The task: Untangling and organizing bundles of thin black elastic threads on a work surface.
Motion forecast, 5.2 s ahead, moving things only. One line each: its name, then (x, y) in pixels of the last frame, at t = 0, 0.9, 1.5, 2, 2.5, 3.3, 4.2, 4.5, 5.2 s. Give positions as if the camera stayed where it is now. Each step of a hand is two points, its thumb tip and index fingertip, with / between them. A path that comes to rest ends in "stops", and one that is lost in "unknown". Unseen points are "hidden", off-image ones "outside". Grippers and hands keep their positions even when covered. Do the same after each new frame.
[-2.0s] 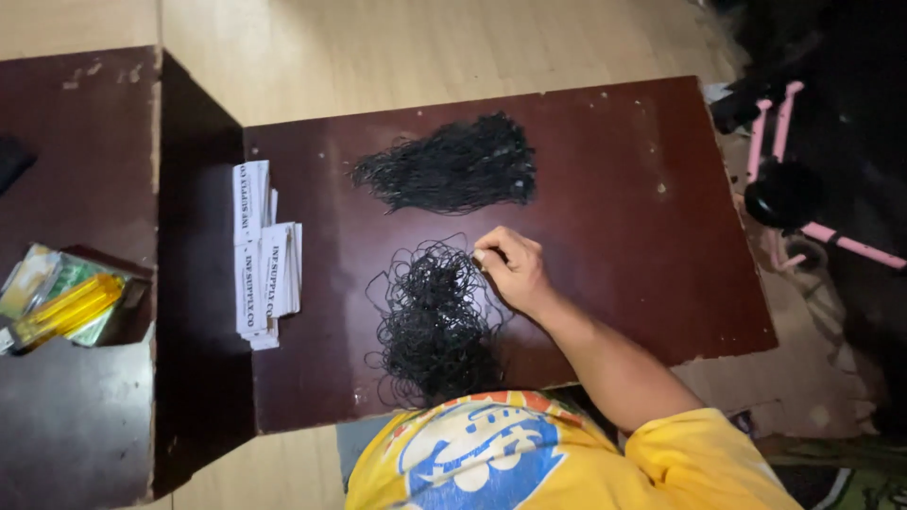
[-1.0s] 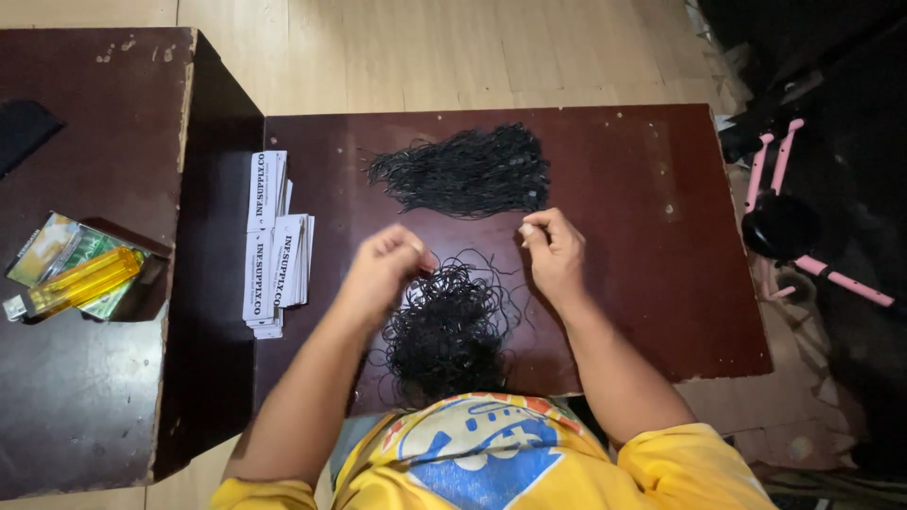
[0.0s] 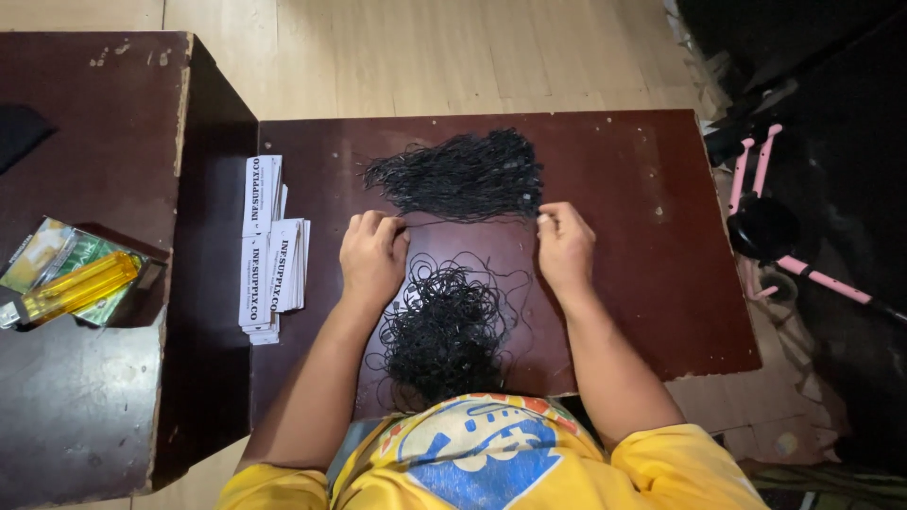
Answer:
left hand: (404, 233)/(401, 225) (435, 256)/(435, 233) (447, 263)/(453, 244) (455, 274)/(459, 247) (445, 266)/(451, 239) (447, 269)/(449, 242) (477, 276)/(470, 274) (467, 266)/(467, 269) (453, 253)/(453, 260)
right hand: (545, 217)/(543, 211) (533, 232)/(524, 224) (504, 243)/(495, 239) (522, 238)/(511, 232) (492, 249)/(482, 242) (462, 276)/(474, 274) (483, 261)/(473, 257) (494, 252)/(482, 251) (508, 249)/(508, 240)

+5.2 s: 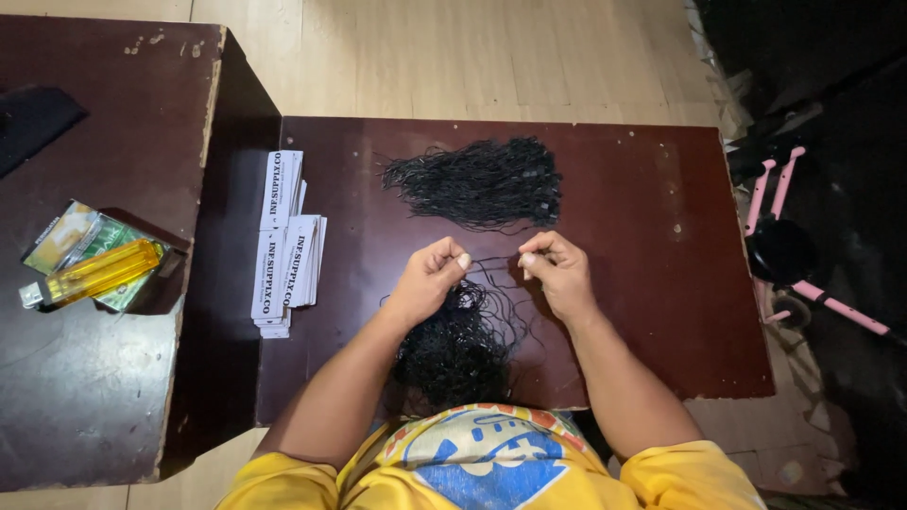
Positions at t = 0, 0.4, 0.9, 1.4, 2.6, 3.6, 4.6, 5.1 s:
single black elastic thread: (495, 259) (492, 270) (490, 281) (493, 277) (511, 246) (486, 234) (488, 230) hidden
left hand: (467, 258)/(467, 265) (471, 265)/(469, 267) (490, 281)/(484, 248) (486, 282)/(481, 280) (462, 253)/(463, 263) (414, 239)/(421, 229) (454, 257)/(471, 244) (450, 255)/(465, 250)
right hand: (523, 257)/(523, 248) (514, 265)/(516, 253) (495, 279)/(496, 274) (501, 274)/(502, 269) (570, 230)/(573, 225) (560, 237)/(554, 230) (521, 256)/(511, 243) (508, 320)/(509, 306)

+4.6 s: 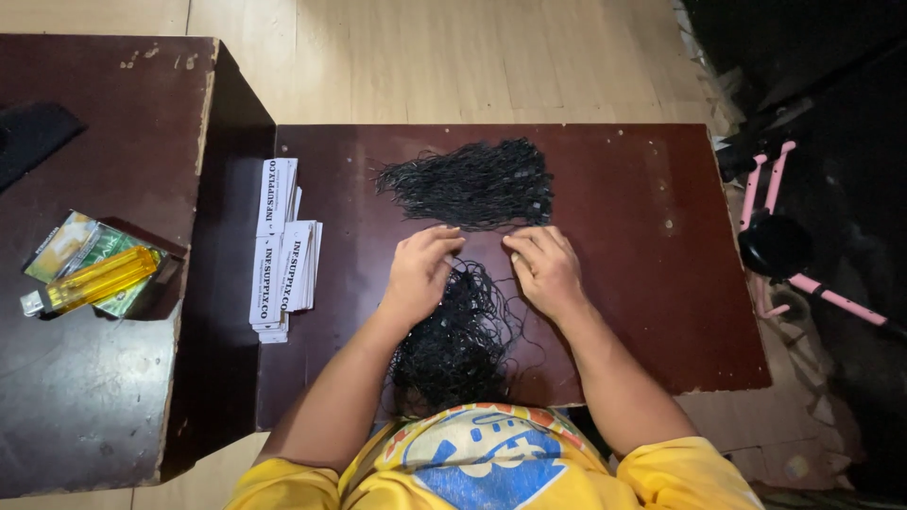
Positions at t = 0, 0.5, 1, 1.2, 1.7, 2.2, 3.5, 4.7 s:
single black elastic thread: hidden hidden hidden hidden (488, 291) (500, 274) (486, 228) (475, 232)
left hand: (448, 258)/(464, 245) (444, 257)/(458, 251) (446, 256)/(458, 253) (450, 257)/(459, 253) (493, 304)/(493, 257) (484, 295)/(485, 299) (439, 253)/(438, 239) (481, 285)/(470, 258)
right hand: (514, 256)/(504, 243) (503, 318)/(504, 305) (470, 316)/(477, 314) (471, 309)/(482, 308) (491, 286)/(487, 286) (520, 254)/(515, 255) (554, 240)/(544, 232) (522, 258)/(509, 249)

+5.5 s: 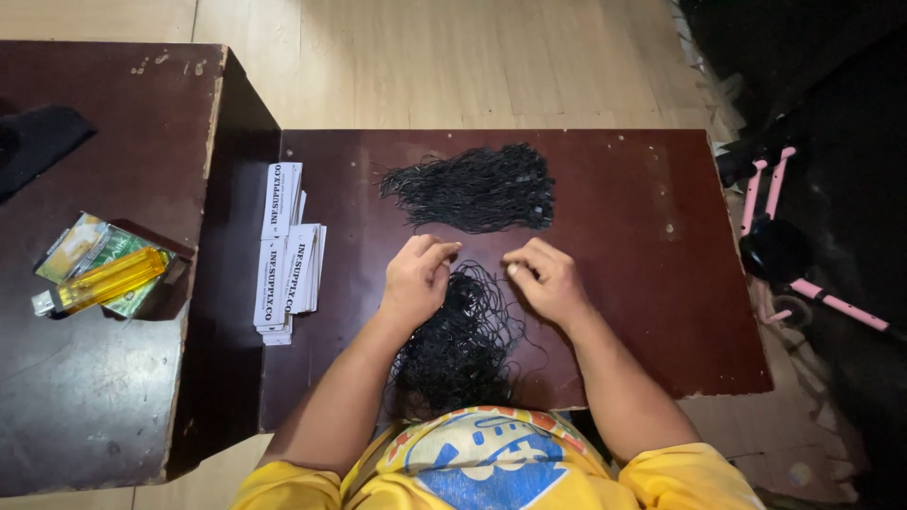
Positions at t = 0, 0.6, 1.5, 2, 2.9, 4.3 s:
left hand: (445, 259)/(460, 251) (476, 291)/(471, 274) (461, 285)/(462, 280) (469, 279)/(468, 270) (487, 288)/(482, 285) (499, 312)/(507, 278)
right hand: (510, 266)/(502, 260) (505, 307)/(506, 302) (506, 305)/(507, 300) (492, 284)/(502, 284) (492, 283)/(488, 275) (495, 278)/(500, 275)

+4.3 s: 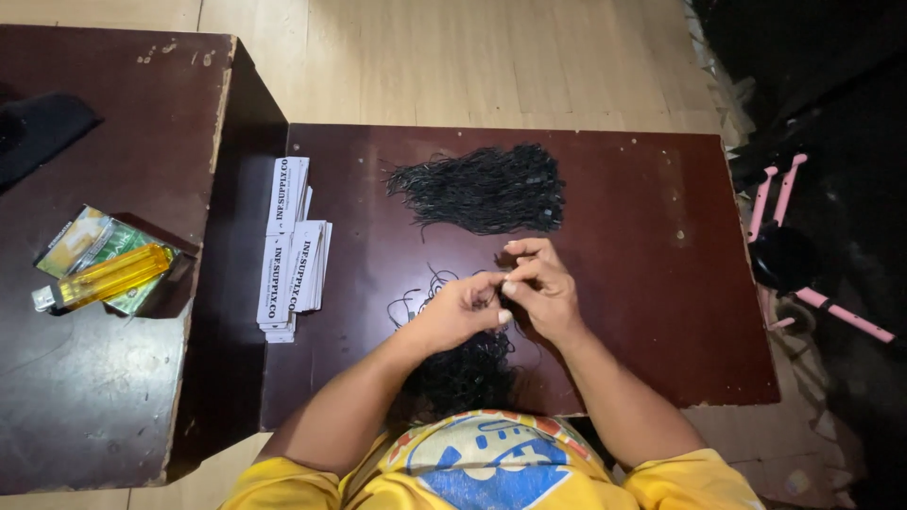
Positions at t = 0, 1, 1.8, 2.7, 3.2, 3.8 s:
tangled clump of black threads: (459, 358) (459, 358) (459, 358) (459, 358) (459, 358) (487, 325)
single black elastic thread: (503, 289) (488, 252) (495, 238) hidden hidden hidden
left hand: (507, 316)/(515, 282) (431, 248)/(423, 246) (478, 286)/(472, 262) (456, 255)/(464, 245) (481, 375)/(500, 299) (476, 284)/(472, 274)
right hand: (505, 282)/(510, 279) (547, 248)/(553, 246) (537, 260)/(527, 253) (514, 294)/(509, 293) (507, 295)/(515, 294) (513, 289)/(519, 288)

